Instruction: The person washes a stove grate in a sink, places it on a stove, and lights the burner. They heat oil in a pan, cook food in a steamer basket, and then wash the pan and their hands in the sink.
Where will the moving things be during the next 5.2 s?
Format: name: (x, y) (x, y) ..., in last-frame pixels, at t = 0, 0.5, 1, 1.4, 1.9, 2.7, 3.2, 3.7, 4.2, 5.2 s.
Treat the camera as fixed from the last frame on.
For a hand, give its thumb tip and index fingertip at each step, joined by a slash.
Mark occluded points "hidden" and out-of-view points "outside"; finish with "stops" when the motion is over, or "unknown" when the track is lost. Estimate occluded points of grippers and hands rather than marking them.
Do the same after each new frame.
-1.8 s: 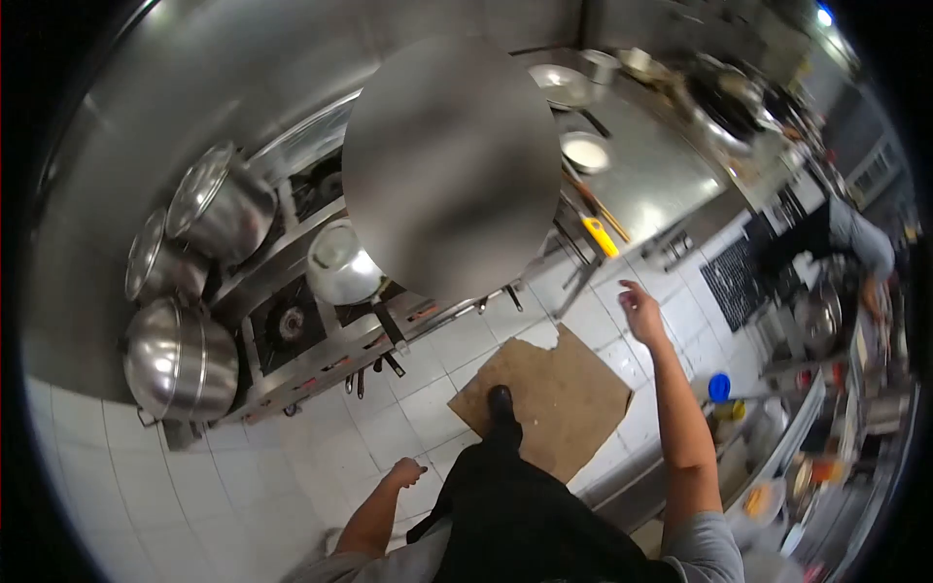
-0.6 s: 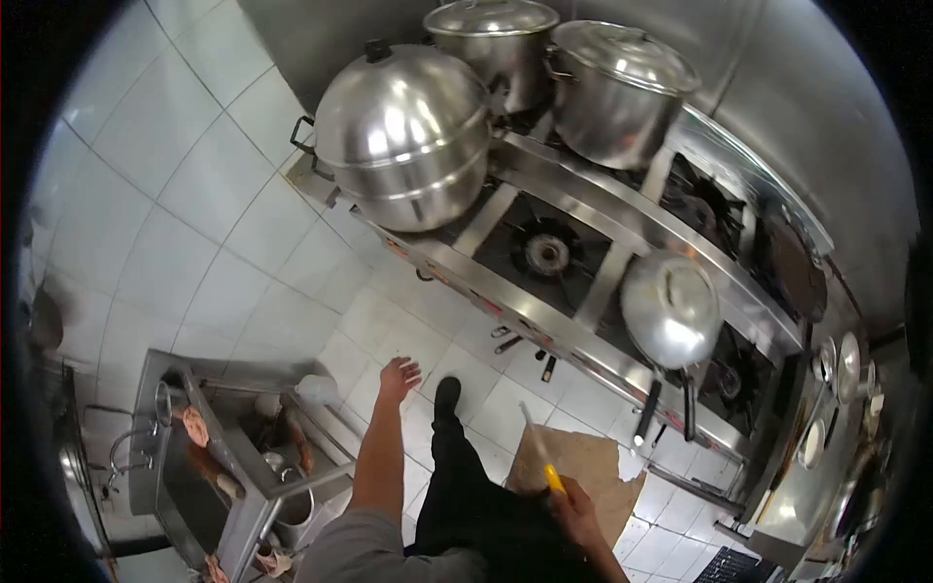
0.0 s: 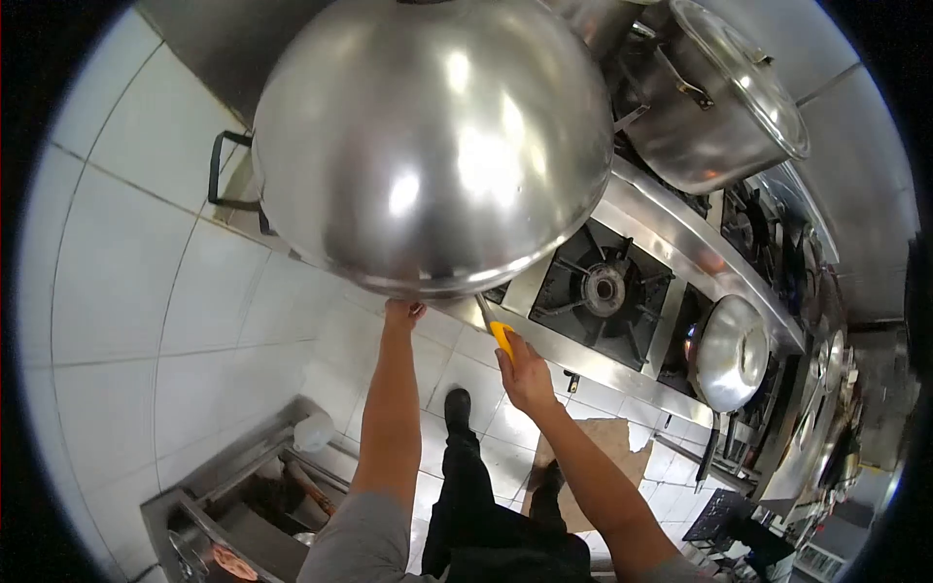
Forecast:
yellow long-nosed gas lighter: (500, 334) (486, 307) (475, 303) (567, 496) (586, 574) (732, 553) (768, 480) stops
silver wok with black handle: (730, 353) (730, 353) (730, 353) (730, 353) (730, 353) (730, 353) (730, 353) (730, 353) (730, 353) (784, 389)
left hand: (405, 284)/(411, 286) (380, 396)/(384, 400) (381, 503)/(387, 509) (412, 485)/(411, 486) (532, 502)/(515, 501) (626, 536)/(619, 526) (628, 501)/(616, 506) (645, 525)/(636, 524) (642, 470)/(646, 446) (633, 466)/(624, 474)
right hand: (502, 352)/(511, 332) (486, 327)/(497, 312) (475, 330)/(487, 315) (567, 508)/(572, 491) (584, 577)/(578, 581) (727, 560)/(734, 557) (766, 489)/(774, 485) (762, 477)/(769, 467) (724, 455)/(735, 436) (746, 468)/(743, 469)

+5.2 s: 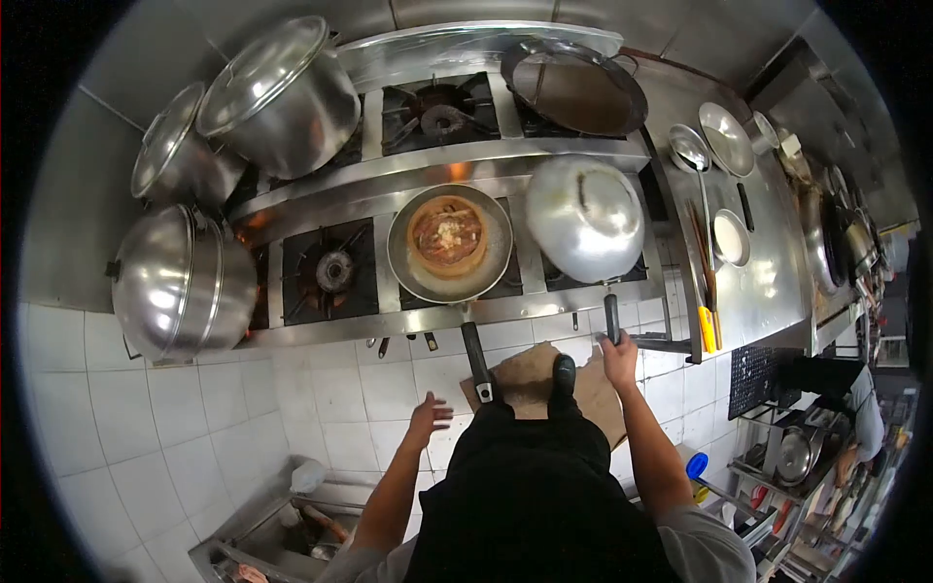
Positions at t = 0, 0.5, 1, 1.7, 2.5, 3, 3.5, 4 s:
left hand: (430, 393)/(447, 403) (432, 456)/(424, 453) (458, 414)/(453, 405) (649, 365)/(647, 366) (673, 337)/(671, 327) (667, 335)/(662, 330) (662, 339)/(657, 337) (622, 413)/(611, 422)
right hand: (600, 337)/(605, 340) (582, 312)/(588, 315) (600, 366)/(606, 364) (550, 569)/(555, 567) (578, 569)/(573, 568) (575, 574)/(572, 571) (582, 566)/(581, 565) (640, 439)/(658, 413)

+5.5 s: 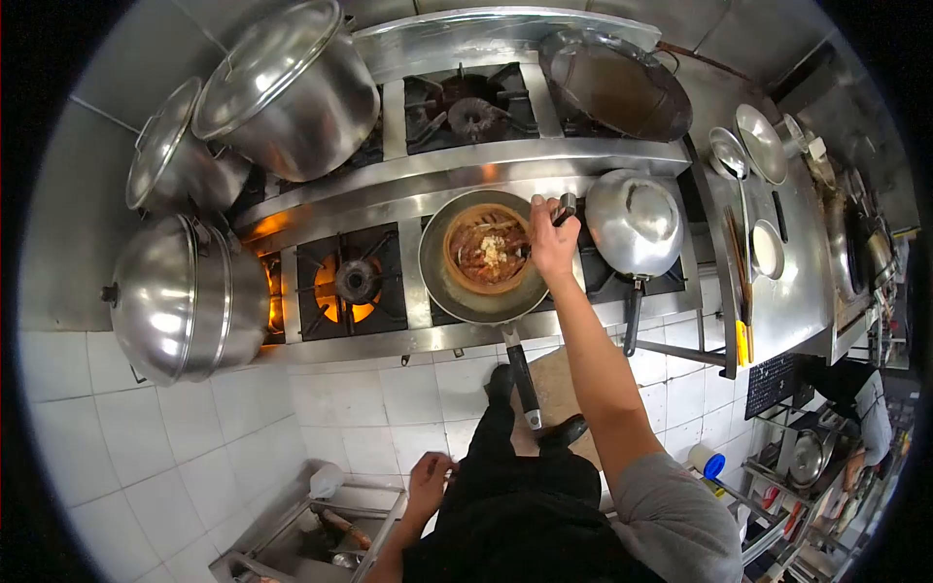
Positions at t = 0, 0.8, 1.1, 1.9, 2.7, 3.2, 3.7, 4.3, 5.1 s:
bamboo steamer basket with food: (488, 248) (680, 317) (734, 413) outside outside outside outside outside outside
metal gripper tongs: (548, 227) (768, 348) (786, 460) outside outside outside outside outside outside
left hand: (447, 457)/(453, 457) (478, 380)/(470, 356) (486, 374)/(485, 353) (571, 450)/(569, 440) outside outside outside outside outside
right hand: (537, 200)/(541, 226) (791, 316)/(776, 336) (809, 444)/(792, 455) outside outside outside outside outside outside

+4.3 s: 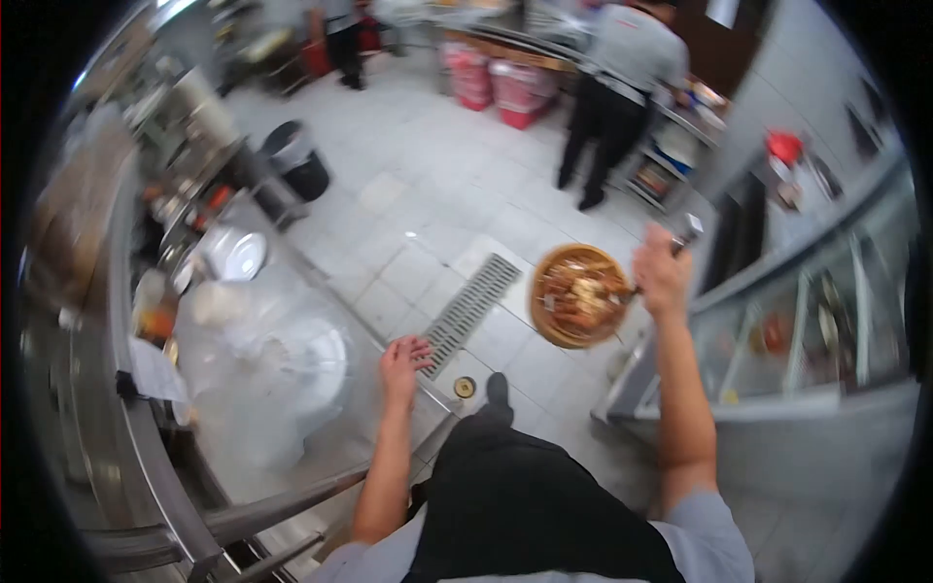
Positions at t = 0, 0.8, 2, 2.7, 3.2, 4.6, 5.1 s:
bamboo steamer basket with food: (579, 296) (540, 153) (491, 86) (694, 156) (715, 154) (710, 106) hidden
metal gripper tongs: (663, 259) (590, 117) (541, 74) (735, 160) (773, 145) (744, 172) (708, 243)
white plate: (241, 257) (241, 257) (449, 134) (684, 166) (715, 155) (708, 107) hidden
left hand: (401, 340)/(412, 339) (283, 278)/(280, 282) (427, 137)/(431, 139) (663, 150)/(670, 156) (695, 143)/(700, 147) (708, 148)/(706, 156) (731, 225)/(724, 227)
right hand: (652, 230)/(649, 254) (583, 94)/(587, 106) (535, 63)/(537, 79) (729, 145)/(725, 159) (772, 135)/(769, 142) (746, 163)/(740, 167) (709, 237)/(706, 246)

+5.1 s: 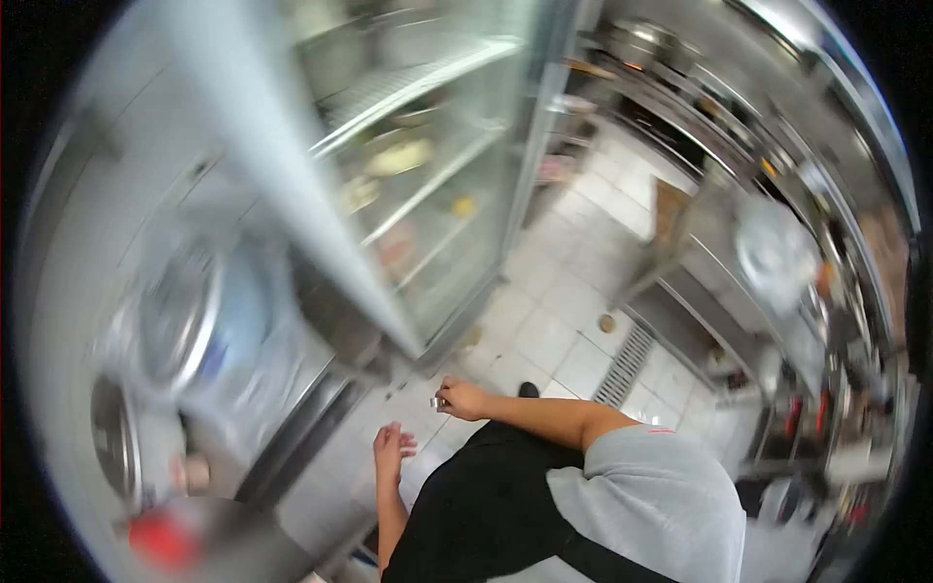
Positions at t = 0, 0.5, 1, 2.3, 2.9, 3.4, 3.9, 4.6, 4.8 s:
metal gripper tongs: (442, 402) (636, 301) (635, 202) (615, 100) hidden hidden hidden hidden hidden
left hand: (395, 425)/(401, 428) (483, 379)/(477, 378) (564, 245)/(561, 253) (610, 101)/(610, 105) (639, 98)/(637, 101) (672, 90)/(672, 89) (709, 100)/(709, 99) (710, 91)/(709, 91) (709, 87)/(708, 88)
right hand: (439, 410)/(443, 401) (631, 301)/(633, 297) (634, 206)/(637, 204) (614, 101)/(615, 98) (680, 153)/(680, 157) (697, 125)/(695, 128) (717, 194)/(717, 195) (736, 174)/(734, 177) (728, 169)/(726, 172)

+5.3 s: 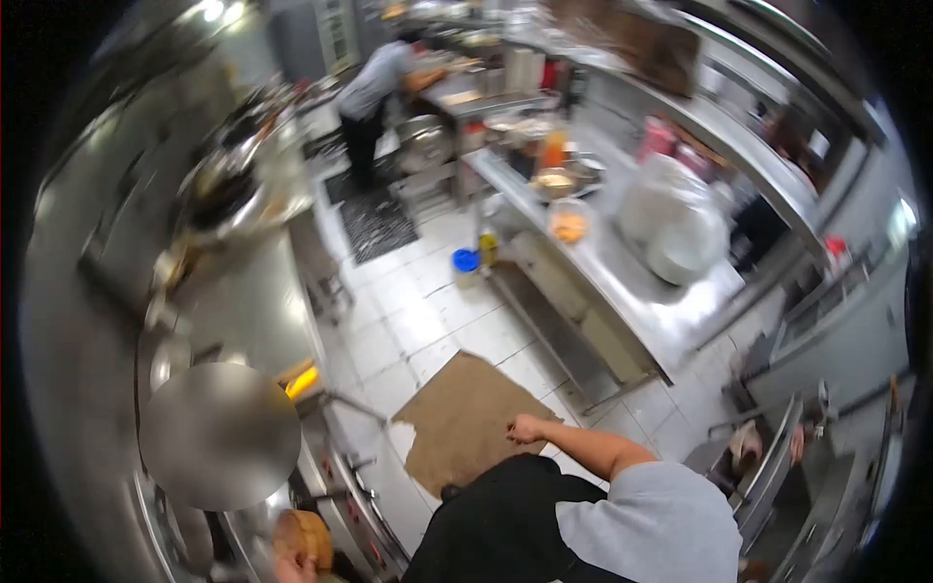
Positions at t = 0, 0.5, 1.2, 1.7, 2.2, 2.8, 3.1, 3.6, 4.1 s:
frying pan with black and silver handle: outside outside outside outside outside outside outside outside (793, 555)
empty bamboo steamer basket: (303, 541) (650, 284) (802, 190) hidden hidden hidden hidden hidden hidden
left hand: (312, 555)/(298, 545) (611, 297)/(624, 284) (793, 165)/(800, 153) (698, 408)/(704, 414) (595, 448)/(595, 449) (579, 464)/(579, 463) (601, 447)/(599, 446) (663, 434)/(660, 434) (732, 450)/(728, 453)
right hand: (507, 439)/(509, 436) (628, 482)/(628, 483) (576, 518)/(579, 514) (522, 542)/(515, 537) outside/(390, 582) outside outside outside (756, 559)/(755, 568)

